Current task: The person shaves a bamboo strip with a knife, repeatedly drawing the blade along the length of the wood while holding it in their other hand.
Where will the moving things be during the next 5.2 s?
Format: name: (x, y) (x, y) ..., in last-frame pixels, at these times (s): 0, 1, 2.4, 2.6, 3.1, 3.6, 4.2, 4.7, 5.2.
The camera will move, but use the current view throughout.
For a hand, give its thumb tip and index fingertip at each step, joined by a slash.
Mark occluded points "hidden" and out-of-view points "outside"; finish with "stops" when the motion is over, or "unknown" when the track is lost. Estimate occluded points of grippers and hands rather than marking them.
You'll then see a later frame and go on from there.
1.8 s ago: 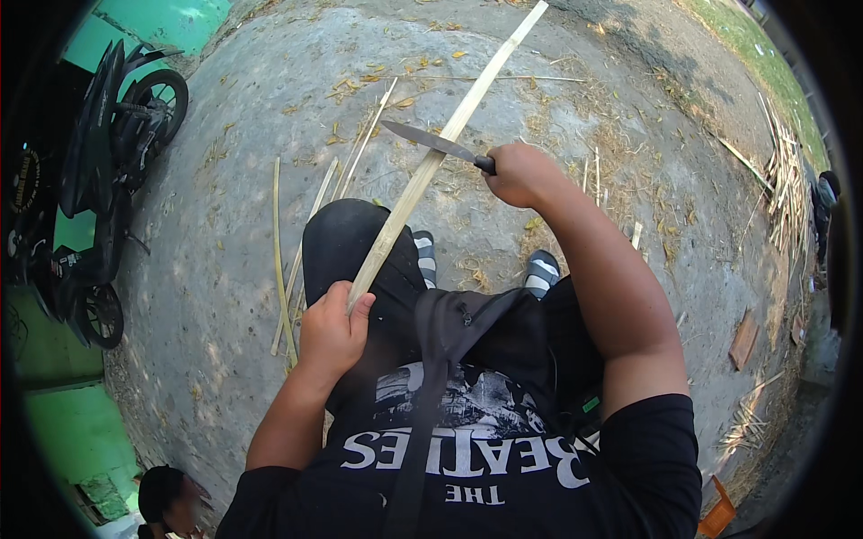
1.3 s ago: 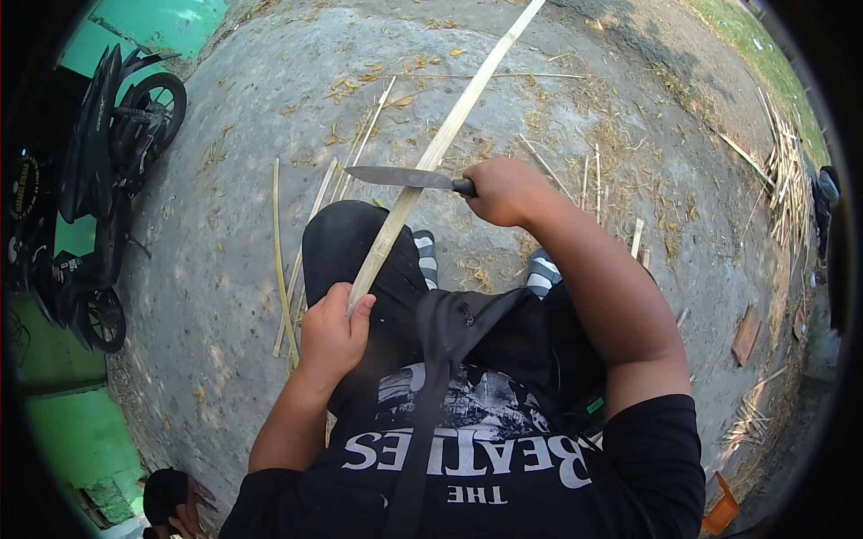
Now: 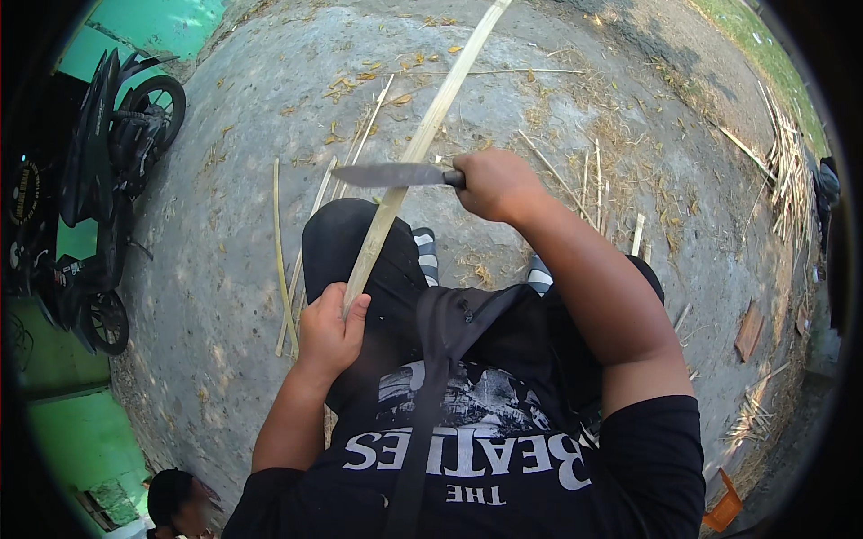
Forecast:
long pale bamboo strip: (411, 158) (437, 160) (401, 155) (412, 158) (423, 157) (418, 151) (466, 158) (457, 164) (461, 166)
knife with black handle: (407, 175) (409, 179) (410, 166) (408, 180) (440, 144) (455, 107) (567, 63) (571, 63) (564, 66)
left hand: (367, 297)/(354, 297) (372, 299)/(357, 296) (366, 297)/(354, 297) (367, 298)/(355, 297) (368, 302)/(355, 298) (364, 300)/(355, 299) (367, 316)/(355, 313) (339, 290)/(315, 276) (333, 196)/(308, 166)
right hand: (472, 188)/(473, 186) (463, 190)/(465, 188) (467, 190)/(468, 187) (467, 189)/(467, 187) (482, 172)/(480, 170) (481, 155)/(492, 159) (513, 92)/(509, 99) (514, 93)/(509, 98) (512, 99)/(506, 103)

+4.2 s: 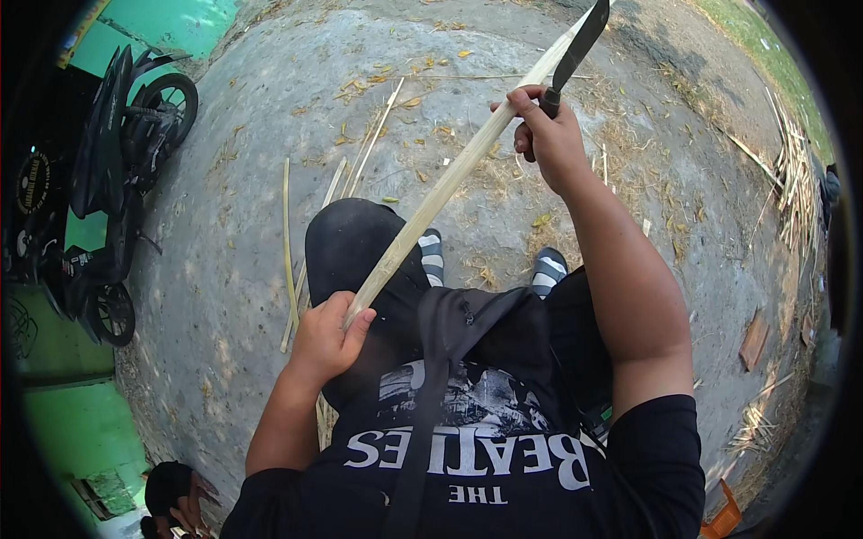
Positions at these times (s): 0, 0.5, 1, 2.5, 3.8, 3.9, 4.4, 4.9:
long pale bamboo strip: (468, 159) (461, 165) (464, 167) (467, 165) (424, 172) (419, 171) (424, 176) (423, 177)
knife with black handle: (568, 65) (572, 65) (565, 68) (592, 68) (389, 226) (421, 151) (395, 208) (399, 205)
left hand: (370, 312)/(358, 309) (342, 286)/(319, 273) (339, 195)/(315, 165) (348, 353)/(344, 354) (345, 359)/(341, 374) stops
right hand: (514, 94)/(512, 101) (516, 95)/(512, 100) (514, 101)/(509, 105) (533, 89)/(530, 77) (434, 217)/(459, 213) (445, 187)/(470, 189) (432, 223)/(460, 220) (439, 222)/(468, 218)

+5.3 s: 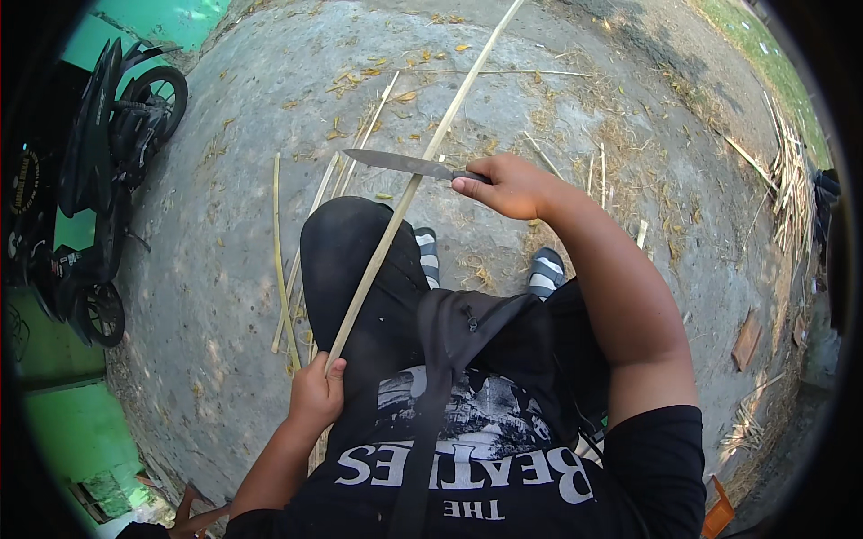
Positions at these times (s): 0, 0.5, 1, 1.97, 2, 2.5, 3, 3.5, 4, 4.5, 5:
knife with black handle: (421, 167) (402, 179) (386, 206) (397, 191) (393, 201) (404, 187) (398, 192) (383, 229) (431, 147) (400, 183) (408, 184)
right hand: (445, 193)/(471, 198) (434, 201)/(460, 206) (432, 216)/(456, 212) (433, 211)/(460, 209) (430, 216)/(457, 214) (440, 208)/(467, 207) (432, 216)/(460, 213) (431, 230)/(459, 221) (455, 187)/(480, 193) (439, 204)/(466, 202) (448, 215)/(474, 204)

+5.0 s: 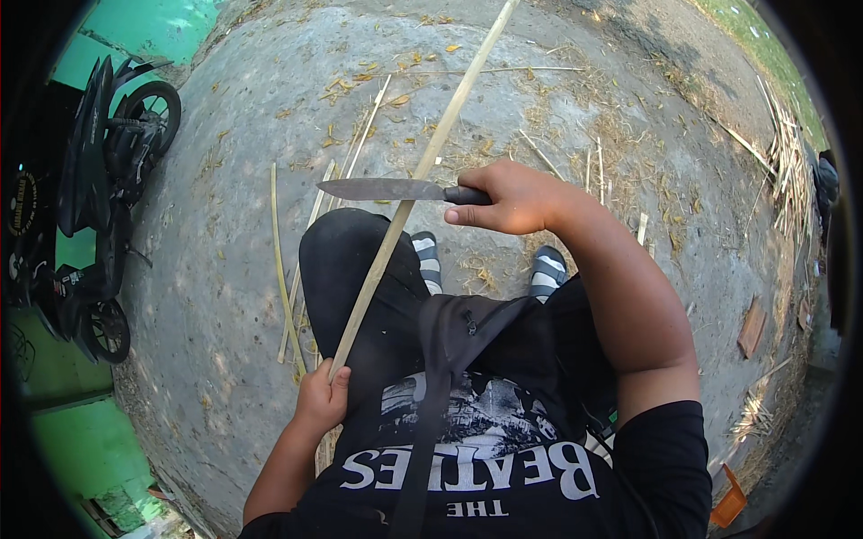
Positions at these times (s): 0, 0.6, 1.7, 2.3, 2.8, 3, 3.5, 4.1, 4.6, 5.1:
long pale bamboo strip: (419, 177) (425, 172) (427, 162) (427, 164) (425, 165) (425, 164) (429, 161) (416, 158) stops
knife with black handle: (407, 190) (407, 193) (405, 195) (404, 197) (404, 197) (404, 195) (400, 200) (381, 243) (395, 203) (393, 203)
right hand: (449, 220)/(475, 207) (448, 225)/(475, 209) (445, 222)/(471, 208) (444, 224)/(471, 208) (444, 223)/(470, 208) (445, 224)/(471, 206) (444, 225)/(464, 201) (433, 255)/(454, 234) (435, 220)/(459, 211) (433, 223)/(455, 212)

